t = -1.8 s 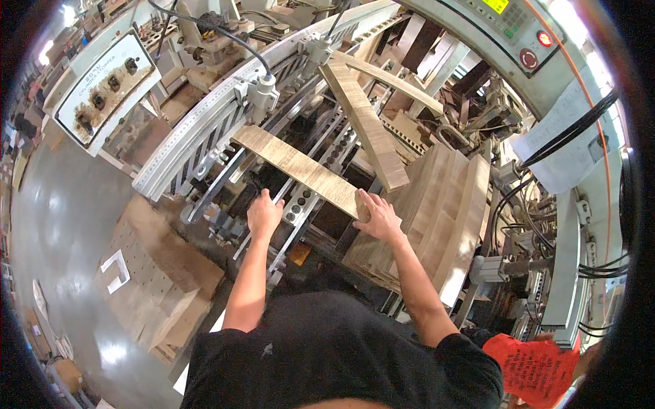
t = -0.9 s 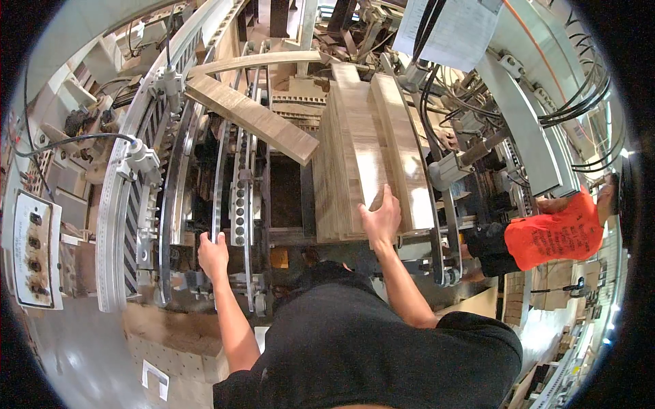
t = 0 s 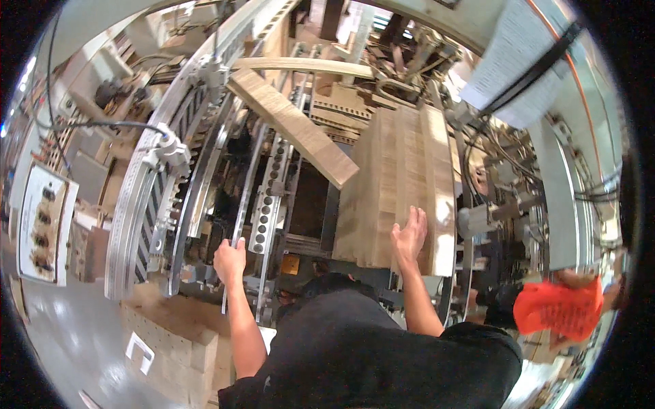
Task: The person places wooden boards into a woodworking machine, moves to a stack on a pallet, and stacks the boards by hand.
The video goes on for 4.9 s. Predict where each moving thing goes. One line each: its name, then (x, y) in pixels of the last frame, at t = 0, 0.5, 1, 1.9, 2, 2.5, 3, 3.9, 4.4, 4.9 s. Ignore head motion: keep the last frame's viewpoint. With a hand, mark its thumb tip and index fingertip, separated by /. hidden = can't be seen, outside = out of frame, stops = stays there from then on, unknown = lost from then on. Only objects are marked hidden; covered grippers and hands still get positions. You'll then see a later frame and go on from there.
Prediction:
light wooden board: (295, 123) (281, 114) (313, 172) (261, 200) (256, 199) (260, 198) (260, 200) (267, 203) (255, 203) (267, 203)
left hand: (242, 241)/(230, 246) (243, 241)/(233, 249) (246, 235)/(234, 244) (203, 193)/(211, 194) (204, 193)/(211, 197) (206, 190)/(211, 194) (207, 191)/(211, 196) (203, 191)/(210, 204) (236, 241)/(230, 240) (236, 243)/(228, 237)
right hand: (398, 227)/(413, 208) (315, 166)/(337, 140) (363, 238)/(381, 209) (330, 233)/(341, 199) (326, 232)/(337, 197) (330, 232)/(339, 196) (330, 232)/(339, 197) (318, 231)/(328, 198) (317, 227)/(327, 197) (358, 216)/(357, 208)

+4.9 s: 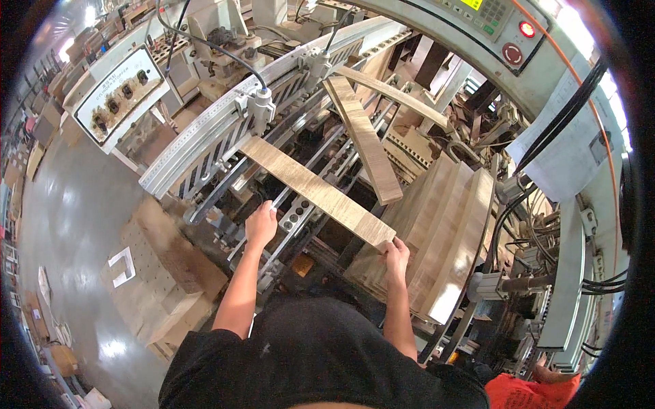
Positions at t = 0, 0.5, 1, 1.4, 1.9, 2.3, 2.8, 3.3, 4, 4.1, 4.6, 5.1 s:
light wooden board: (317, 191) (327, 189) (367, 50) (309, 189) (317, 188) stops
left hand: (274, 210)/(270, 203) (309, 203)/(308, 176) (343, 133)/(339, 119) (267, 159)/(270, 159) (269, 157)/(271, 165) (266, 155)/(266, 165) (263, 155)/(261, 164) (260, 155)/(263, 164) (268, 167)/(266, 171) (282, 180)/(281, 181) (276, 209)/(267, 210) (280, 208)/(271, 208)
right hand: (389, 240)/(390, 234) (409, 235)/(405, 234) (357, 231)/(385, 202) (363, 257)/(383, 228) (358, 238)/(373, 210) (357, 239)/(371, 209) (357, 239)/(371, 208) (351, 236)/(365, 207) (345, 232)/(358, 204) stops

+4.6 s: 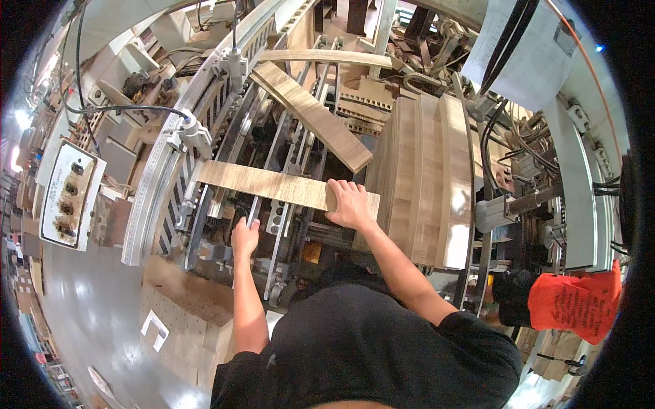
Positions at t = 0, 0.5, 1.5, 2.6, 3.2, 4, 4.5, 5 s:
light wooden board: (287, 187) (284, 186) (431, 165) stops
light wooden board: (312, 113) (312, 113) (312, 113) (310, 106) (317, 173) (280, 184) stops
left hand: (256, 220)/(249, 224) (259, 217)/(252, 220) (258, 216)/(252, 219) (264, 216)/(253, 219) (258, 211)/(250, 218) (235, 174)/(236, 183) stops
right hand: (331, 214)/(332, 182) (333, 217)/(332, 181) (414, 222)/(443, 219) (341, 158)/(364, 135) (374, 241)/(392, 207) (358, 214)/(364, 184) (366, 213)/(367, 187) (367, 214)/(367, 188)

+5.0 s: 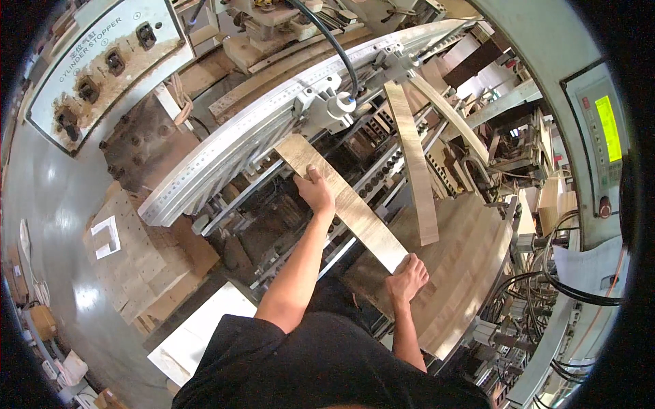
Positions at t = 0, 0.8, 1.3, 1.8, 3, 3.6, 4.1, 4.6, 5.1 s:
light wooden board: (350, 208) (346, 208) (351, 209) (353, 212) (479, 135) (343, 216) (351, 206) stops
left hand: (310, 166)/(303, 173) (299, 158)/(288, 168) (306, 230)/(294, 221) (310, 230)/(298, 222) (458, 247)/(449, 214) (300, 174)/(300, 171) (306, 163)/(304, 169) (302, 163)/(289, 167) (297, 162)/(291, 167)
right hand: (397, 275)/(412, 256) (388, 268)/(406, 252) (389, 267)/(408, 250) (396, 269)/(425, 260) (388, 276)/(433, 244) (380, 279)/(401, 253) (384, 270)/(404, 245) stops

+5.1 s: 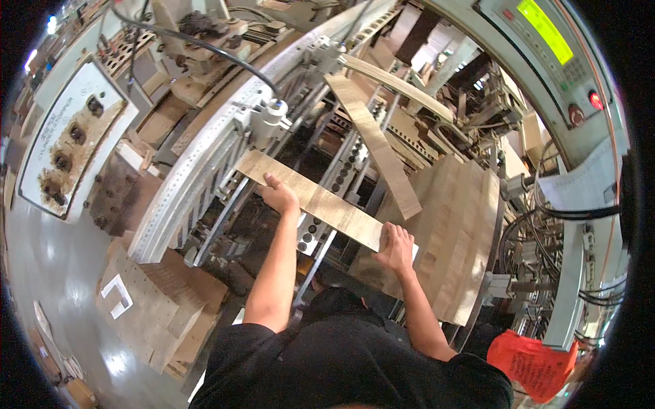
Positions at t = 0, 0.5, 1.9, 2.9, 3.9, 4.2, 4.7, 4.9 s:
light wooden board: (321, 202) (329, 207) (323, 204) (440, 215) (462, 220) (465, 225) stops
light wooden board: (376, 142) (376, 142) (376, 142) (376, 142) (376, 142) (376, 142) (375, 136) (376, 172)
left hand: (265, 175)/(263, 182) (277, 175)/(276, 186) (290, 229)/(273, 228) (290, 226)/(279, 227) (289, 227)/(278, 228) (288, 230)/(275, 230) (293, 229)/(279, 227) (294, 230)/(280, 226)
right hand: (376, 255)/(387, 225) (371, 247)/(384, 222) (371, 256)/(379, 217) (425, 302)/(450, 287) (442, 269)/(457, 259) (441, 252)/(455, 244) (384, 198)/(405, 180) (386, 241)/(407, 222)

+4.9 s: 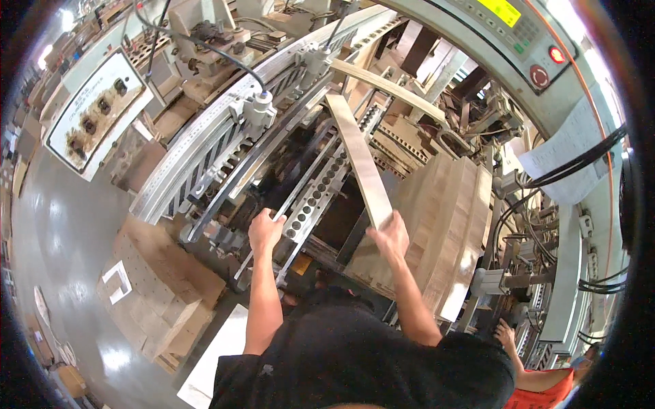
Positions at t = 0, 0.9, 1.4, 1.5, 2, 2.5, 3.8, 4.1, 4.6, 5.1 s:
light wooden board: (362, 164) (309, 195) (309, 206) (314, 205) (303, 203) (310, 204) (308, 187) stops
left hand: (284, 217)/(271, 214) (264, 165)/(269, 172) (254, 173)/(255, 181) (258, 171)/(258, 179) (255, 179)/(255, 190) (256, 174)/(254, 186) (266, 164)/(265, 171) (265, 163)/(269, 174) (266, 165)/(269, 173) (275, 165)/(266, 172)
right hand: (371, 230)/(394, 214) (372, 254)/(381, 225) (368, 185)/(378, 164) (370, 142)/(381, 124) (363, 93)/(374, 81) (364, 93)/(372, 81) (357, 245)/(380, 213) (362, 242)/(380, 215) stops

